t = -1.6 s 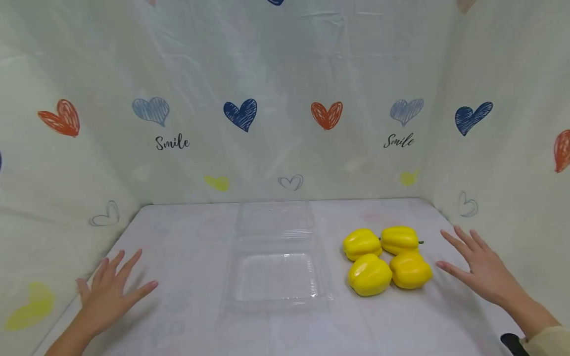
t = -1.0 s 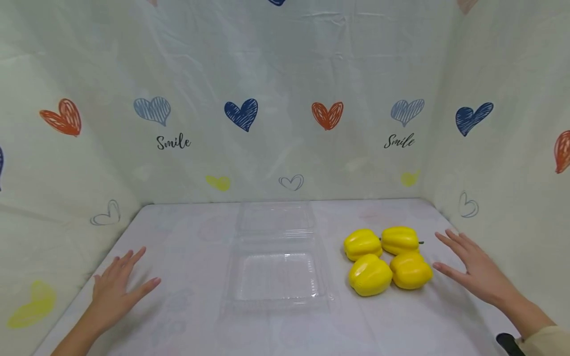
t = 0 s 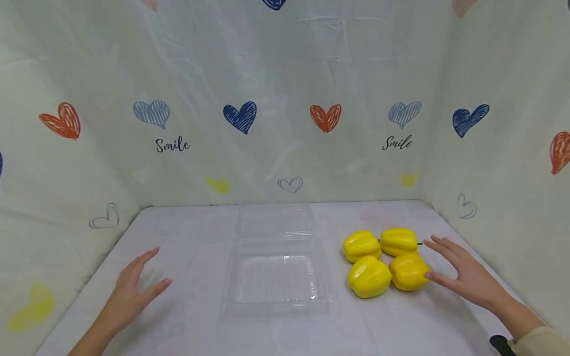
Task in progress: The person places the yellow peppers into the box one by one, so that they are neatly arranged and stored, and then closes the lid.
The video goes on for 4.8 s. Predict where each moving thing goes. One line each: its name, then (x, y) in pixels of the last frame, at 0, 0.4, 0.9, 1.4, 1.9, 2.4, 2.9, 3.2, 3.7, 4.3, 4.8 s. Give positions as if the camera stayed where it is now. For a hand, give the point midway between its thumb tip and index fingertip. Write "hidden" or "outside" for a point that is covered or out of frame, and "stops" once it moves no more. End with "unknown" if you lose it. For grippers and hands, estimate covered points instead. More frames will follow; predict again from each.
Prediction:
left hand: (158, 266) (166, 265) (178, 265) (193, 267) (203, 269) (210, 272) (217, 276) (221, 275) (225, 278) stops
right hand: (426, 260) (422, 263) (417, 267) (413, 271) (410, 274) (407, 277) unknown

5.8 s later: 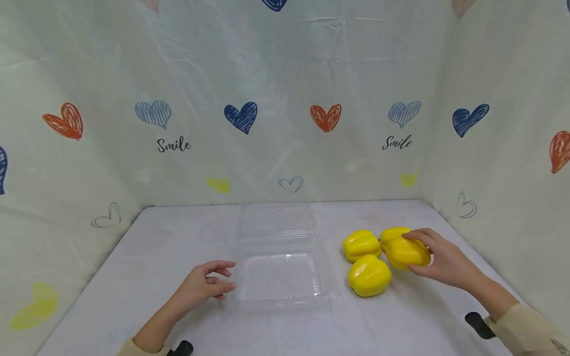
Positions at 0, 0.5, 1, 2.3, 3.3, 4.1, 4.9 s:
yellow bell pepper: (408, 253) (397, 244) (382, 234) (344, 221) (317, 215) (294, 216) (277, 231)
right hand: (406, 255) (395, 245) (379, 236) (341, 221) (310, 214) (288, 215) (270, 230)

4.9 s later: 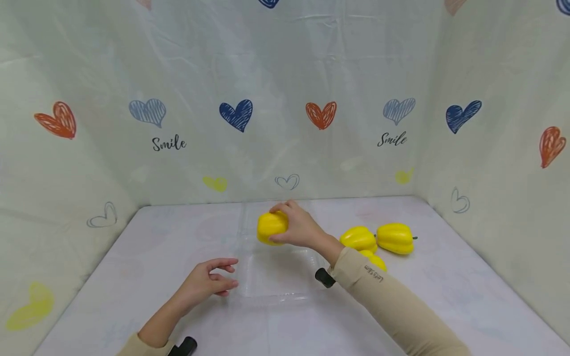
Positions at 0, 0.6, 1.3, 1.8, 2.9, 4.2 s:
yellow bell pepper: (273, 228) (265, 243) (259, 256) stops
right hand: (266, 228) (256, 243) (254, 256) (257, 256) (281, 249) (322, 256)

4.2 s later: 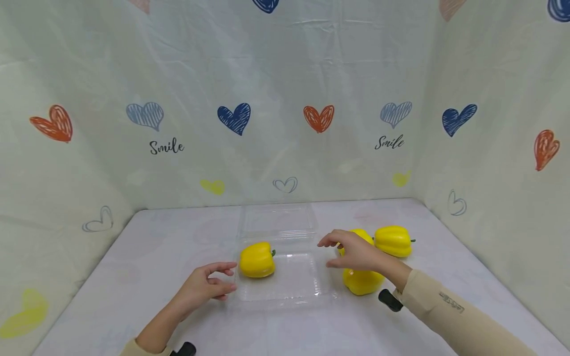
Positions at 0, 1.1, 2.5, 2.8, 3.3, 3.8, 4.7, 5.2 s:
yellow bell pepper: (363, 279) (363, 279) (362, 276) (361, 275) (359, 267) (353, 259) (330, 250) (318, 246)
right hand: (320, 259) (346, 268) (360, 281) (358, 278) (356, 270) (348, 261) (325, 253) (313, 249)

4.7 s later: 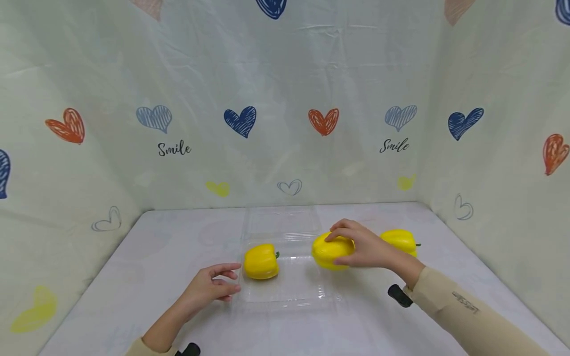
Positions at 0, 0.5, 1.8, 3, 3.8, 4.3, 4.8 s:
yellow bell pepper: (333, 251) (321, 248) (300, 256) stops
right hand: (329, 255) (317, 251) (292, 259) (307, 257) (335, 255) (351, 254) (361, 253)

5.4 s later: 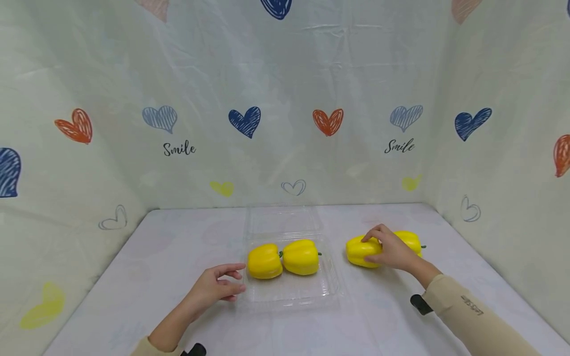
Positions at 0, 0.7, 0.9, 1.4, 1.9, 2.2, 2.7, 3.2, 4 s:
yellow bell pepper: (364, 251) (363, 251) (362, 250) (356, 251) (342, 255) (330, 256) (312, 261) (296, 265) (271, 276)
right hand: (364, 254) (363, 253) (362, 252) (355, 254) (340, 259) (329, 259) (310, 262) (295, 267) (270, 280)

